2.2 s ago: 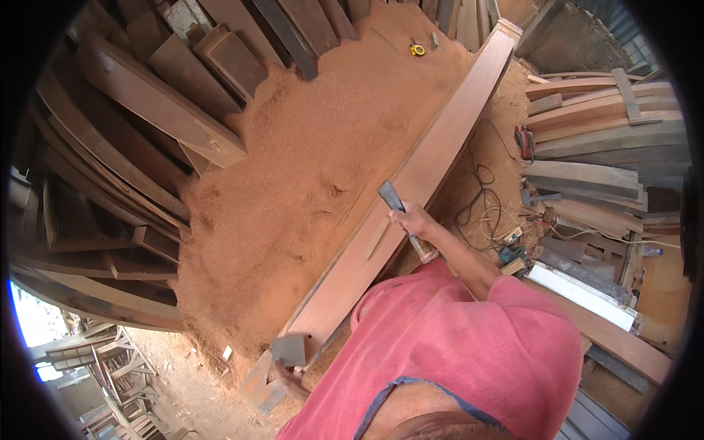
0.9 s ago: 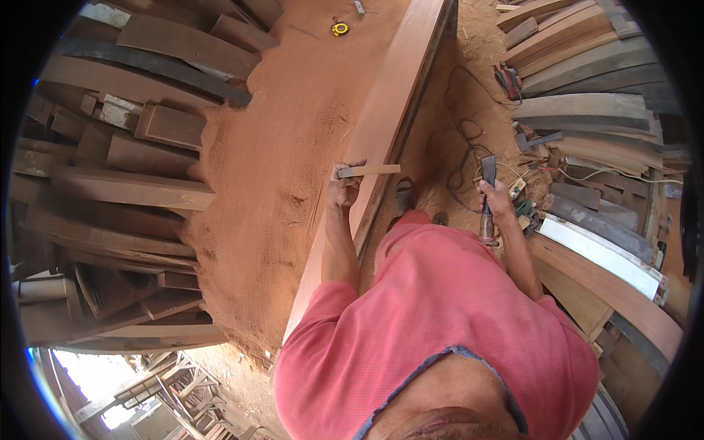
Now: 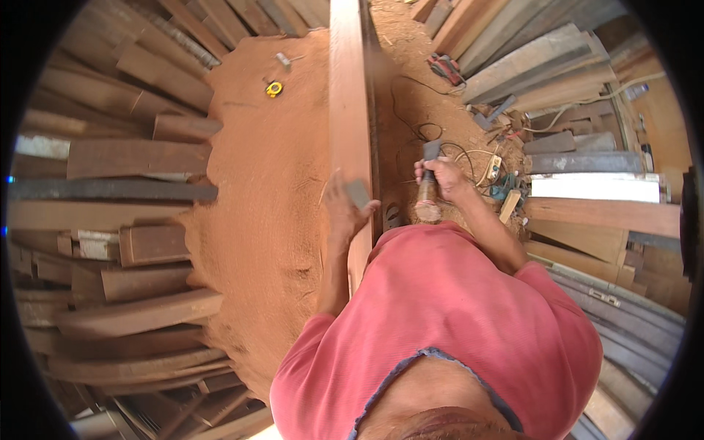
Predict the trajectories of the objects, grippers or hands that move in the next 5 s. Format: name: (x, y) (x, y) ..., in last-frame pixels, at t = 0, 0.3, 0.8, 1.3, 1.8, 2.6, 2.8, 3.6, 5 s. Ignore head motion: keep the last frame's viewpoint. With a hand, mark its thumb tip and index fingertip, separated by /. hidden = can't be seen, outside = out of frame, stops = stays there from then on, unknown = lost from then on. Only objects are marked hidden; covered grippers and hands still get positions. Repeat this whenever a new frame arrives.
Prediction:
wide chisel with wooden handle: (428, 181) (394, 186) (326, 230) (339, 234) (333, 181) (323, 139) (324, 135) (322, 133) (329, 129)
flat gray square wood block: (357, 195) (348, 100) stops
dark hatchet-shaped hammer: (494, 112) (494, 112) (494, 112) (494, 112) (494, 112) (494, 112) (494, 112) (493, 120) (461, 62)
left hand: (375, 203)/(348, 176) (417, 212)/(432, 175) (358, 217)/(338, 184) (361, 215)/(344, 190) (354, 164)/(344, 146) (331, 140)/(319, 129) (332, 141)/(318, 122) (329, 135)/(318, 130) (352, 126)/(337, 108)
right hand: (423, 162)/(419, 164) (390, 186)/(385, 187) (588, 263)/(476, 142) (620, 247)/(584, 243) (459, 164)/(456, 161) (513, 127)/(517, 126) (515, 109)/(523, 107) (506, 118)/(511, 122) (451, 62)/(451, 72)

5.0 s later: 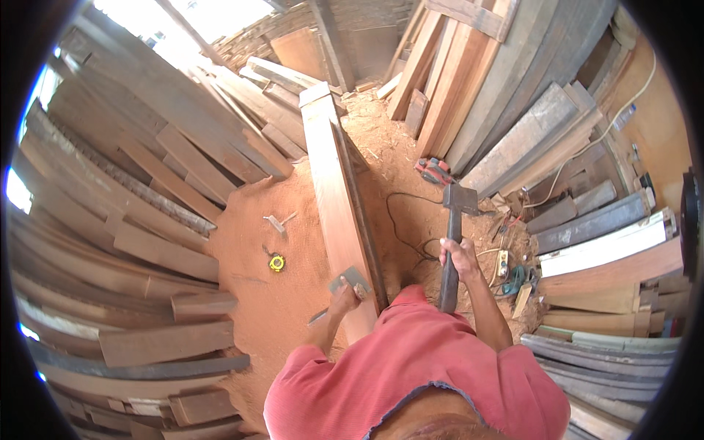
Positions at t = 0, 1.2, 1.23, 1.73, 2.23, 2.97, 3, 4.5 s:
wide chisel with wooden handle: (339, 302) (346, 288) (345, 287) (329, 276) (328, 302) (331, 306) (331, 306) (328, 267)
flat gray square wood block: (351, 282) (351, 282) (351, 282) (351, 282) (356, 296) (355, 304) (355, 304) (344, 314)
dark hatchet-shaped hammer: (454, 229) (387, 305) (388, 305) (393, 342) (391, 338) (394, 338) (393, 338) (406, 343)
left hand: (359, 296)/(341, 277) (354, 289)/(341, 274) (354, 288)/(342, 273) (337, 284)/(331, 279) (336, 299)/(333, 290) (342, 312)/(337, 297) (341, 312)/(336, 297) (349, 272)/(335, 259)
right hand: (445, 239)/(446, 248) (365, 328)/(367, 314) (364, 329)/(366, 313) (369, 343)/(374, 340) (367, 342)/(374, 339) (369, 343)/(375, 339) (369, 343)/(375, 340) (381, 346)/(386, 344)

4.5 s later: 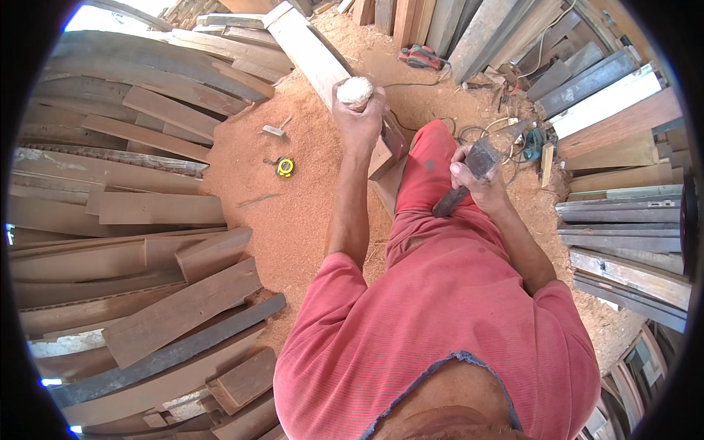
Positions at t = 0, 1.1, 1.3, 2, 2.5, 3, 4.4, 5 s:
wide chisel with wooden handle: (354, 96) (360, 102) (359, 104) (363, 115) (358, 120) (368, 122) (410, 170) (439, 187)
flat gray square wood block: (385, 152) (385, 152) (385, 152) (385, 152) (385, 152) (385, 152) (344, 166) (375, 141)
dark hatchet-shaped hammer: (476, 165) (530, 120) (532, 120) (581, 61) (417, 92) (405, 99) (395, 148) (395, 148)
left hand: (382, 91)/(360, 84) (387, 93)/(377, 94) (385, 94)/(375, 96) (389, 103)/(375, 103) (380, 102)/(371, 103) (387, 107)/(378, 107) (434, 180)/(434, 158) (364, 177)/(369, 179)
right hand: (453, 167)/(457, 166) (465, 135)/(475, 124) (461, 132)/(473, 120) (526, 41)/(524, 33) (429, 102)/(430, 81) (425, 97)/(418, 75) (403, 147)/(403, 144) (422, 175)/(417, 163)

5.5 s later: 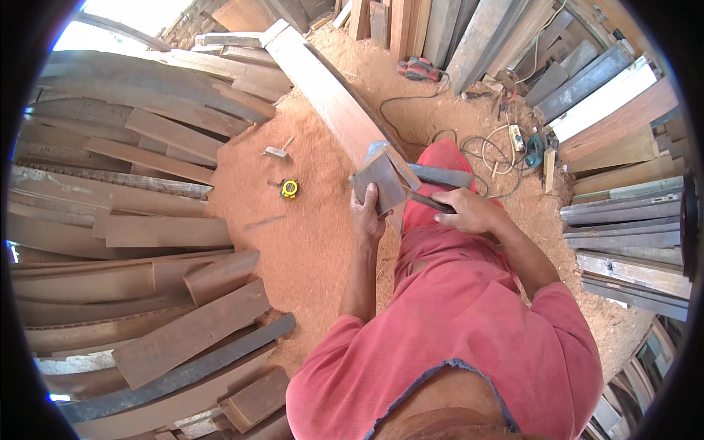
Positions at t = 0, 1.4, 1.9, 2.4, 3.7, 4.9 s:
wide chisel with wooden handle: (438, 205) (477, 192) (472, 194) (461, 194) (453, 187) (504, 206)
flat gray square wood block: (377, 184) (365, 208) (362, 218) hidden (381, 54) (381, 54)
narrow wooden strip: (403, 168) (456, 159) (450, 163) (428, 161) (395, 151) (417, 239)
left hand: (370, 185)/(369, 179) (365, 218)/(361, 208) (351, 222)/(353, 220) (393, 156)/(394, 141) (384, 146)/(403, 142) (395, 224)/(402, 227)
right hand: (441, 219)/(441, 209) (462, 169)/(458, 173) (455, 170)/(452, 178) (443, 180)/(443, 180) (449, 158)/(440, 159) (504, 180)/(495, 186)

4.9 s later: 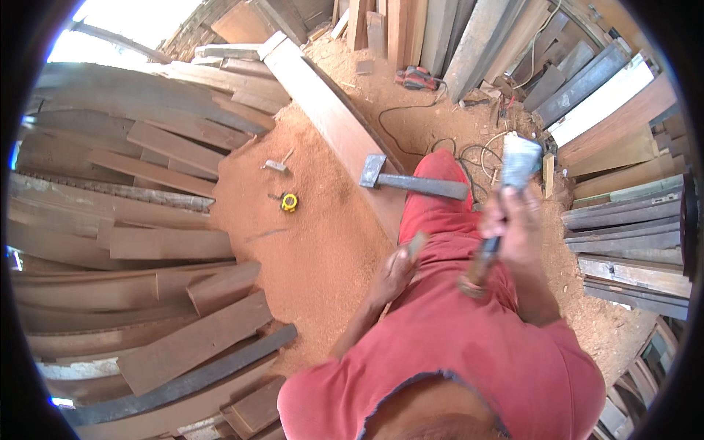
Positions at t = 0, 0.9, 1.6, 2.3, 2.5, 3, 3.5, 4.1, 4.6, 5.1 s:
wide chisel with wooden handle: (498, 218) (413, 251) (441, 212) (462, 217) (425, 221) (420, 249) (459, 203) (470, 226) (427, 234) (433, 248)
narrow wooden strip: (414, 249) (389, 154) (380, 161) (393, 189) (387, 145) (397, 157) (391, 168) (425, 236) (425, 133) (422, 156)
left hand: (392, 234)/(399, 237) (374, 166)/(400, 175) (366, 163)/(389, 167) (384, 196)/(403, 195) (374, 150)/(399, 153) (384, 176)/(402, 186) (382, 173)/(402, 181) (405, 230)/(412, 245) (404, 137)/(423, 154) (408, 178)/(422, 189)
right hand: (498, 192)/(490, 199) (405, 224)/(400, 229) (442, 179)/(435, 183) (464, 183)/(459, 187) (421, 185)/(414, 190) (412, 224)/(409, 232) (464, 168)/(459, 173) (467, 204)/(460, 208) (423, 197)/(419, 204) (434, 220)/(429, 227)

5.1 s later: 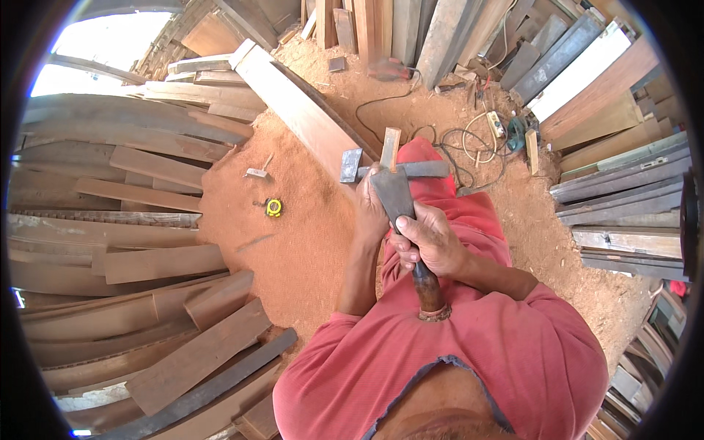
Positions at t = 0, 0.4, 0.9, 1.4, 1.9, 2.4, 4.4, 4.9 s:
wide chisel with wooden handle: (411, 242) (457, 173) (448, 169) (407, 242) (463, 197) (411, 236) (404, 237) (464, 206)
narrow wooden strip: (389, 151) (414, 183) (403, 153) (382, 141) (388, 201) (393, 157) (388, 139) (414, 225)
left hand: (378, 175)/(395, 183) (403, 200)/(408, 209) (384, 160)/(409, 173) (359, 163)/(378, 179) (379, 208)/(394, 218) (381, 207)/(383, 191) (365, 147)/(388, 160) (400, 227)/(403, 246)
right hand: (408, 213)/(404, 221) (445, 155)/(448, 152) (444, 137)/(441, 138) (392, 215)/(390, 220) (464, 162)/(457, 165) (409, 208)/(403, 211) (391, 208)/(388, 210) (466, 181)/(459, 180)

